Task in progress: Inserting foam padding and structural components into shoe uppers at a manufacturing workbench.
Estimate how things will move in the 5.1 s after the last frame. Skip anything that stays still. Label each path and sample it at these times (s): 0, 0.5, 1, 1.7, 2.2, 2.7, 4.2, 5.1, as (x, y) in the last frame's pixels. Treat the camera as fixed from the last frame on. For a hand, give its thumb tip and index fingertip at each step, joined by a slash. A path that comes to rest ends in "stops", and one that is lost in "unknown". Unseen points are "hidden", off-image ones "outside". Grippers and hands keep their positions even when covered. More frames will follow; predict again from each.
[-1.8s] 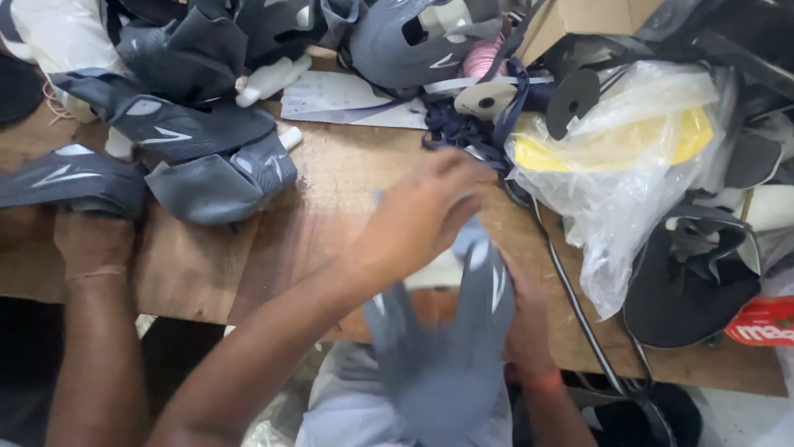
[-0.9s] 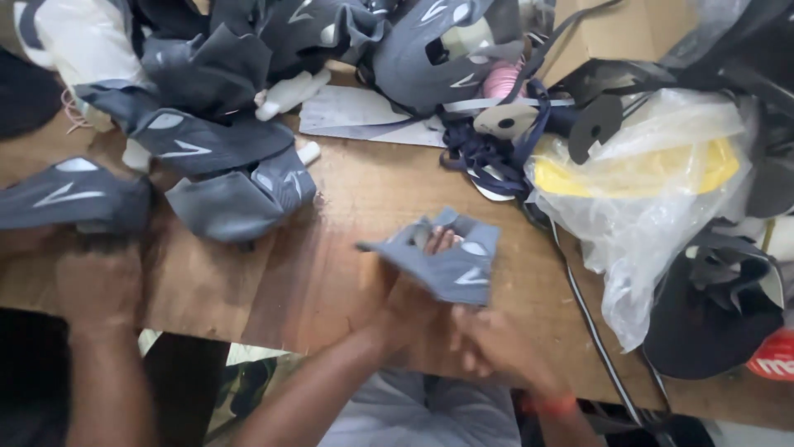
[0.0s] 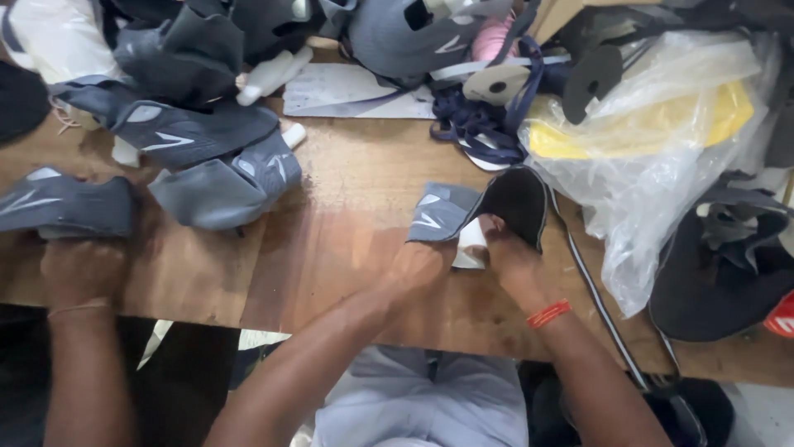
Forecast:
grey shoe upper with white logo: (471, 211) (478, 222) (477, 222) (462, 206) (462, 209) (467, 233) (458, 223) (443, 194)
left hand: (436, 255)/(446, 241) (444, 266)/(451, 256) (449, 269)/(452, 258) (457, 272)/(456, 249) (457, 269)/(456, 250) (477, 247)/(475, 232) (438, 247)/(449, 236) (444, 214)/(443, 211)
right hand: (474, 245)/(485, 227) (479, 252)/(476, 235) (479, 250)/(473, 234) (463, 251)/(469, 235) (452, 246)/(454, 241) (466, 245)/(456, 229) (459, 255)/(462, 215) (455, 241)/(449, 225)

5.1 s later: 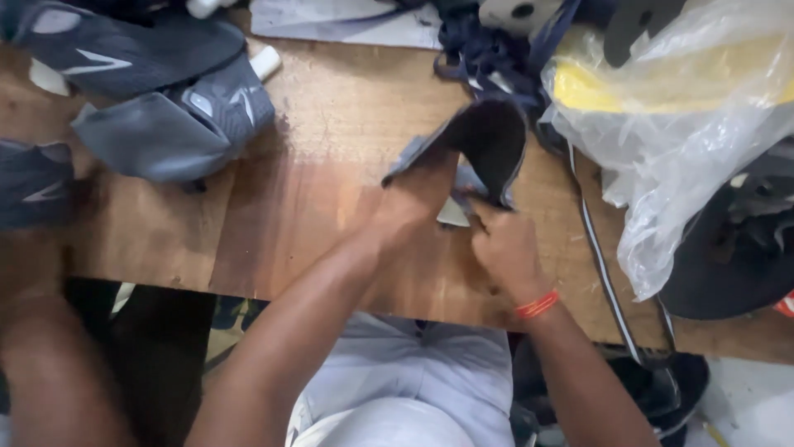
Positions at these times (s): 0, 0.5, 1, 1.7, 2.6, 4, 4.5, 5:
grey shoe upper with white logo: (459, 155) (462, 207) (471, 194) (487, 197) (406, 177) (432, 176) stops
left hand: (458, 179)/(457, 175) (448, 219)/(451, 210) (442, 262)/(443, 250) (467, 243)/(457, 236) (408, 198)/(415, 193) (455, 183)/(460, 164) (448, 194)/(452, 164) (435, 223)/(446, 183)
right hand: (469, 213)/(463, 194) (476, 231)/(463, 197) (481, 223)/(494, 207) (507, 256)/(503, 213) (443, 199)/(442, 189) (470, 208)/(462, 188) (446, 215)/(457, 199) (424, 244)/(445, 192)

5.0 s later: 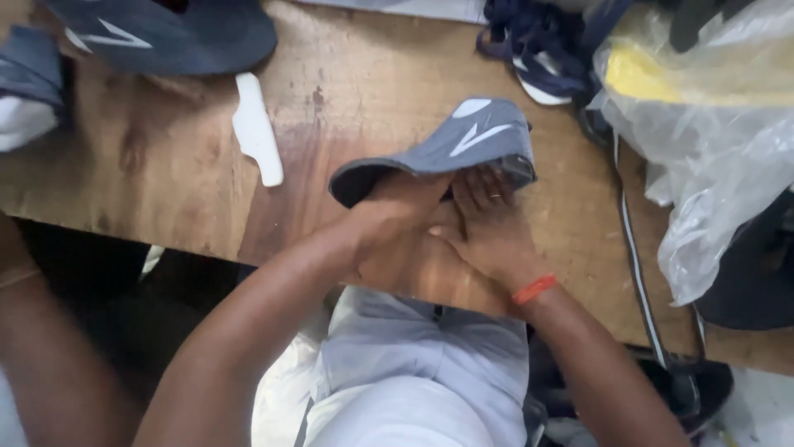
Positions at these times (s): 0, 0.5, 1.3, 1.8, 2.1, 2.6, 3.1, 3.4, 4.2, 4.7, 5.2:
grey shoe upper with white logo: (444, 151) (453, 163) (457, 170) (437, 164) (418, 174) (503, 166) (505, 173) (500, 191) (496, 172) (503, 169) (499, 180)
left hand: (446, 207)/(460, 164) (437, 191)/(445, 165) (450, 230)/(454, 210) (460, 255)/(470, 205) (453, 230)/(466, 179) (447, 182)/(465, 161) (450, 192)/(451, 171) (450, 185)/(469, 166) (434, 212)/(424, 215) (461, 200)/(459, 191) (450, 217)/(464, 189)
right hand: (434, 230)/(459, 174) (495, 199)/(482, 178) (488, 188)/(486, 168) (501, 196)/(518, 166) (498, 156)/(488, 122) (465, 192)/(462, 159) (479, 170)/(477, 164) (475, 205)/(476, 180) (472, 181)/(486, 150) (485, 175)/(484, 161) (489, 193)/(492, 182)

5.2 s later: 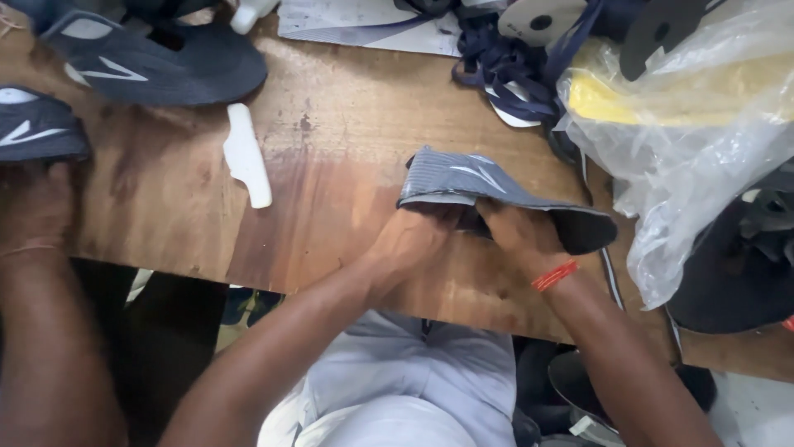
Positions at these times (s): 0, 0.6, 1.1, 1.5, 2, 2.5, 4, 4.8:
grey shoe upper with white logo: (490, 192) (485, 192) (487, 192) (504, 175) (495, 187) (480, 192) (506, 201) (508, 203)
left hand: (445, 228)/(457, 202) (450, 243)/(463, 209) (482, 269)/(480, 197) (469, 276)/(481, 214) (482, 284)/(479, 242) (426, 240)/(433, 217) (438, 191)/(458, 158) (441, 214)/(447, 163)
right hand: (481, 205)/(483, 195) (488, 208)/(491, 179) (470, 262)/(466, 257) (498, 204)/(497, 192) (467, 212)/(460, 200) (464, 220)/(443, 196) (409, 238)/(425, 201) (441, 260)/(456, 216)

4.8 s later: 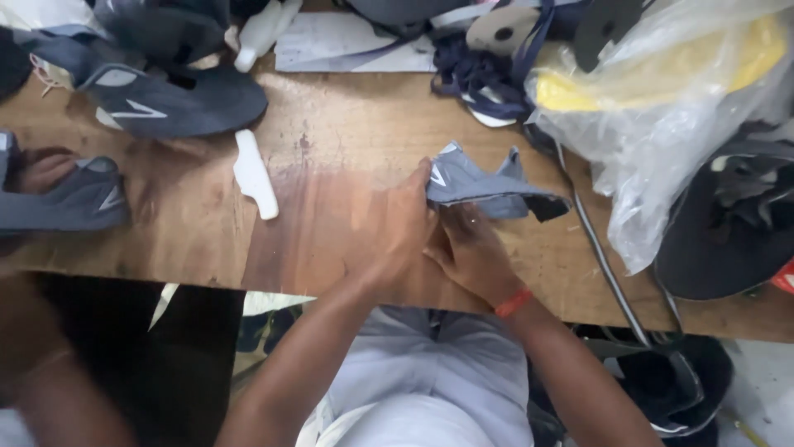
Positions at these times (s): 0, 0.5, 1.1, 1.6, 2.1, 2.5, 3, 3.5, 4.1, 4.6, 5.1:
grey shoe upper with white logo: (484, 186) (541, 188) (465, 203) hidden hidden hidden hidden hidden hidden hidden hidden
grey shoe upper with white logo: hidden outside outside outside outside (484, 205) (498, 324) (492, 334) (481, 268) (432, 199) (425, 152)
left hand: (424, 203)/(426, 156) (487, 255)/(490, 210) (530, 285)/(555, 264) outside outside (493, 260)/(477, 224) (458, 244)/(461, 201) (471, 245)/(485, 223) (398, 244)/(408, 279) (424, 219)/(431, 194) (411, 207)/(418, 179)
right hand: (428, 245)/(437, 203) (552, 212)/(565, 198) (540, 241)/(519, 244) (437, 252)/(438, 246) (447, 256)/(452, 252) (492, 242)/(554, 178) (575, 329)/(568, 294) (532, 316)/(528, 272) (518, 228)/(515, 190) (504, 216)/(493, 204) (448, 180)/(448, 172)

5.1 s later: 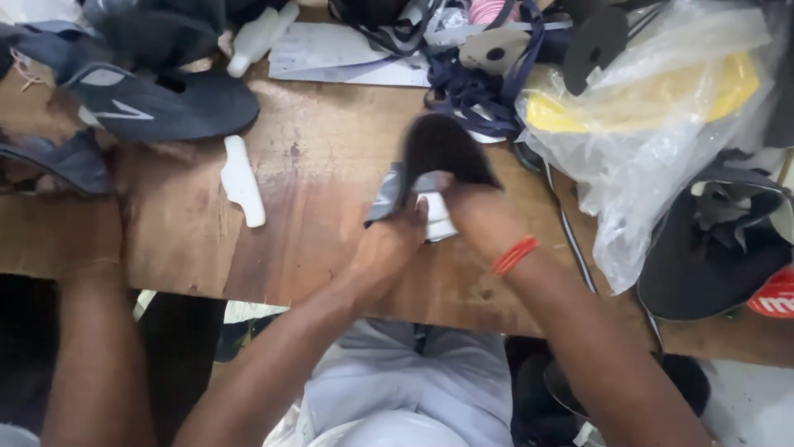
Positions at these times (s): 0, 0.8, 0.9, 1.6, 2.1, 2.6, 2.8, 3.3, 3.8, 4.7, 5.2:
grey shoe upper with white logo: (428, 174) (459, 196) (460, 196) (472, 196) (473, 168) (458, 180) (482, 190) (451, 199) (462, 193) (435, 212) (440, 193)
left hand: (412, 226)/(419, 199) (426, 232)/(432, 223) (428, 233)/(432, 224) (447, 240)/(457, 216) (460, 227)/(452, 196) (458, 225)/(449, 202) (453, 222)/(455, 206) (455, 230)/(464, 204) (455, 221)/(461, 189) (410, 259)/(425, 241) (438, 208)/(441, 202)
right hand: (449, 201)/(449, 194) (467, 215)/(462, 211) (461, 214)/(465, 210) (467, 216)/(469, 216) (455, 174)/(460, 160) (455, 214)/(451, 214) (468, 205)/(457, 195) (461, 222)/(458, 190) (456, 218)/(451, 207) (444, 245)/(434, 209) (457, 236)/(444, 207)

